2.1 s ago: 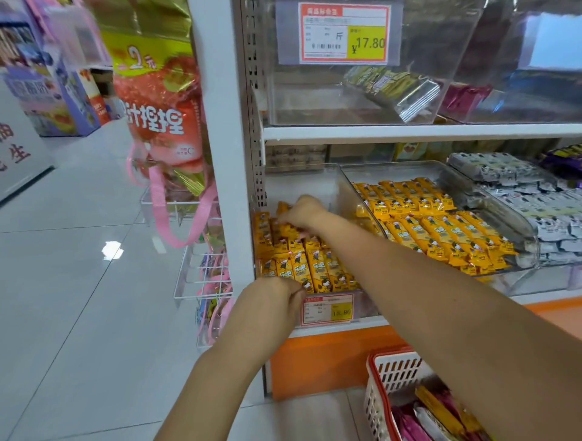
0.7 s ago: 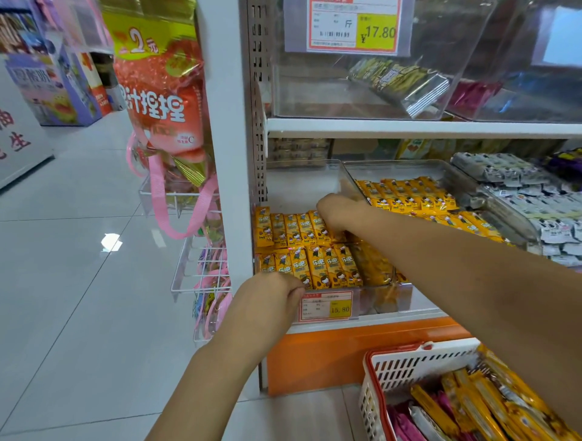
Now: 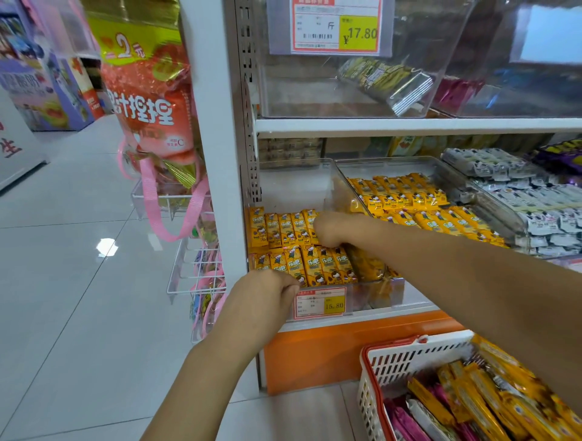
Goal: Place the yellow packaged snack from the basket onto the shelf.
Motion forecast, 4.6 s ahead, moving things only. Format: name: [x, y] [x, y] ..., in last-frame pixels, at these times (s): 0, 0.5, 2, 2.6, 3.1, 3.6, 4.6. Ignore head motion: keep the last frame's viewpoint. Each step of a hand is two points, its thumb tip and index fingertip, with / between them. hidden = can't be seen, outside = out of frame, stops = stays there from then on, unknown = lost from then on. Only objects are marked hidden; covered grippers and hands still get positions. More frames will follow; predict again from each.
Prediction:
yellow snack packet: [315, 225] [332, 229] [332, 229] [332, 229] [332, 229] [332, 229] hidden
pair of yellow snack packets: hidden hidden [482, 386] [485, 411] [467, 398] [450, 361] [296, 218]
left hand: [296, 276]/[300, 282] [402, 330]/[380, 345] [428, 428]/[427, 435] [459, 381]/[460, 375] [477, 418]/[463, 371] [450, 365]/[452, 352] [287, 282]/[297, 270]
right hand: [329, 234]/[334, 241] [410, 280]/[452, 304] outside/[470, 395] [536, 404]/[530, 358] [484, 362]/[468, 330] [470, 322]/[463, 328] [286, 226]/[305, 222]

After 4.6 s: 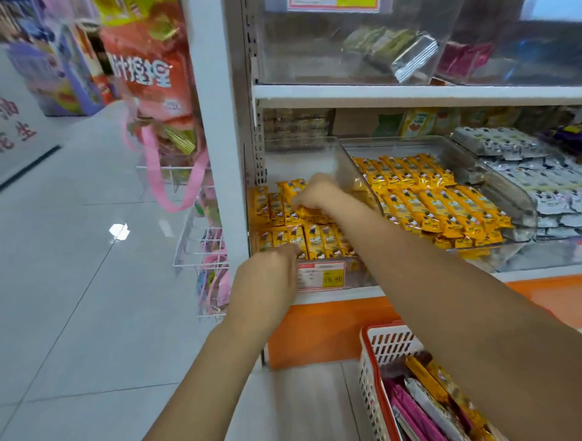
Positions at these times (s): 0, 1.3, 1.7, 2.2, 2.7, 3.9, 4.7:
pair of yellow snack packets: [298, 195] [279, 202] stops
pair of yellow snack packets: hidden [434, 380] [418, 371] [428, 384] [447, 370] [352, 205] [300, 197]
left hand: [287, 255]/[297, 245] [389, 382]/[400, 358] [391, 389]/[396, 367] [397, 399]/[392, 380] [462, 360]/[463, 362] [333, 234]/[343, 247] [304, 254]/[311, 241]
right hand: [289, 203]/[307, 199] [461, 391]/[452, 369] [414, 390]/[431, 363] [433, 402]/[441, 383] [444, 391]/[441, 331] [341, 218]/[353, 180] [298, 198]/[305, 183]

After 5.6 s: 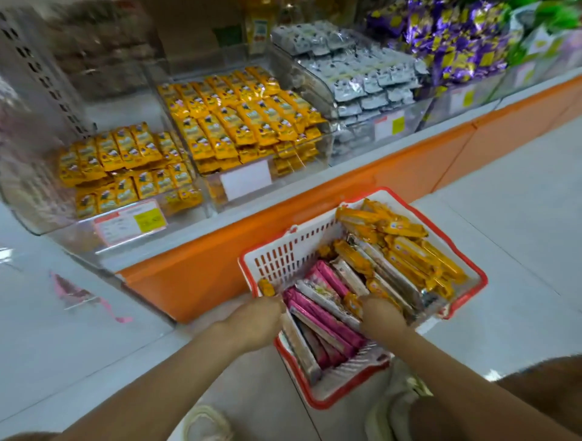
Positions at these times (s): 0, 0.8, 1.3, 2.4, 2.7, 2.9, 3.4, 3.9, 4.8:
pair of yellow snack packets: hidden [394, 258] [373, 268] [214, 266] [167, 222] [81, 167] [111, 142] [88, 147] [134, 137]
left hand: [282, 312]/[285, 308] [284, 302]/[275, 306] [288, 302]/[281, 310] [214, 229]/[229, 232] [179, 199]/[194, 198] [97, 149]/[135, 160] [102, 213]/[106, 194] [99, 209]/[109, 190] [139, 216]/[99, 194]
right hand: [366, 316]/[362, 305] [402, 281]/[409, 264] [371, 278]/[383, 266] [245, 256]/[242, 228] [192, 257]/[204, 182] [140, 209]/[128, 126] [128, 125]/[131, 123] [102, 150]/[114, 151] [166, 163]/[158, 128]

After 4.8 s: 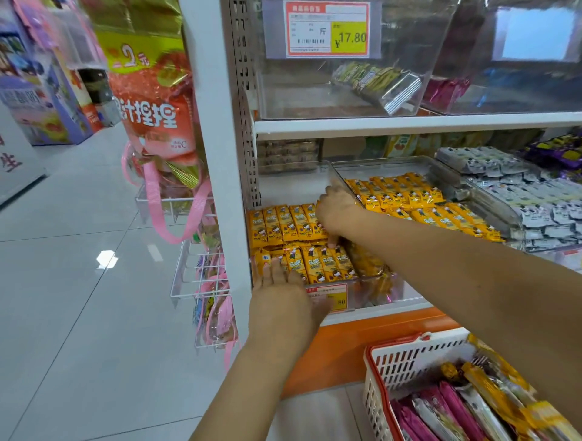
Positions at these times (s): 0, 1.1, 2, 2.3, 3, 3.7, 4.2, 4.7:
left hand: [329, 295]/[291, 264] [332, 257]/[283, 272] [317, 264]/[292, 276] [314, 261]/[298, 282] [302, 290]/[301, 274] [413, 434]/[411, 427] outside outside
right hand: [329, 243]/[327, 212] [334, 193]/[322, 179] [336, 239]/[330, 236] [326, 245]/[332, 249] [270, 265]/[278, 267] outside/[540, 437] outside outside

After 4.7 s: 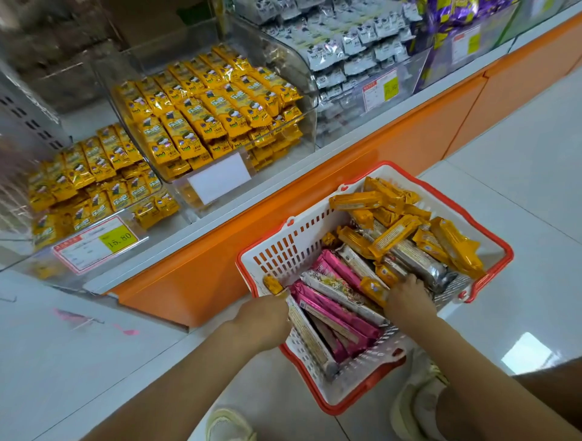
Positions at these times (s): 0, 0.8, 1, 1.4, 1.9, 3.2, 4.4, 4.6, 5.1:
bunch of yellow snack packets: [379, 288] [303, 297] [263, 285] [185, 263] [71, 181] [66, 218] stops
bunch of yellow snack packets: [356, 201] [356, 201] [356, 201] [356, 201] hidden [351, 201] [290, 242] [249, 244] [153, 229]
left hand: [287, 317]/[276, 325] [275, 276]/[285, 261] [239, 279]/[256, 266] [157, 249]/[171, 247] [13, 199]/[61, 223] [245, 278]/[246, 291] [274, 246]/[291, 255] [240, 264]/[256, 256] [112, 237]/[140, 235]
right hand: [393, 298]/[401, 296] [311, 304]/[293, 309] [267, 281]/[238, 279] [206, 257]/[201, 227] [64, 203]/[101, 176] [344, 226]/[360, 187] [283, 262]/[299, 233] [259, 298]/[257, 245] [145, 270]/[134, 208]

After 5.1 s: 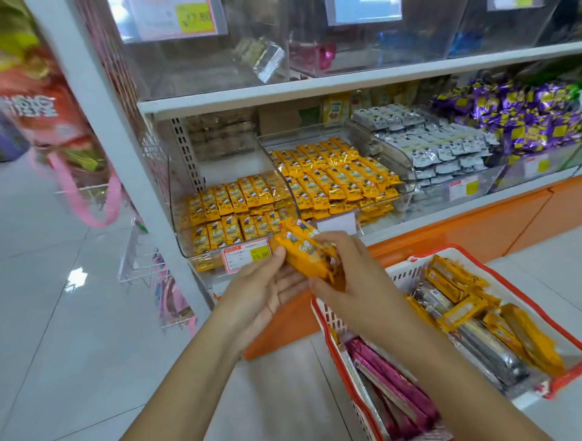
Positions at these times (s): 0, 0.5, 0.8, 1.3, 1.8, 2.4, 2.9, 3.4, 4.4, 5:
bunch of yellow snack packets: [307, 251] [250, 222] [246, 220] [253, 223] stops
pair of yellow snack packets: [450, 277] [450, 277] [450, 277] [450, 277] [444, 272] [443, 279] [438, 272] [355, 282] [323, 275] [254, 184]
left hand: [288, 249]/[304, 252] [231, 249]/[237, 238] [233, 251]/[237, 232] [249, 247]/[252, 243] [342, 326]/[344, 324] [336, 315]/[331, 317] [348, 312]/[339, 311] [355, 288]/[356, 301] [319, 277]/[326, 267] [228, 236]/[226, 232]
right hand: [308, 276]/[309, 233] [245, 221]/[257, 190] [245, 223]/[261, 194] [265, 212]/[277, 225] [422, 287]/[436, 267] [439, 271]/[463, 277] [426, 263]/[449, 263] [341, 307]/[363, 259] [341, 272]/[336, 261] [246, 203]/[256, 172]

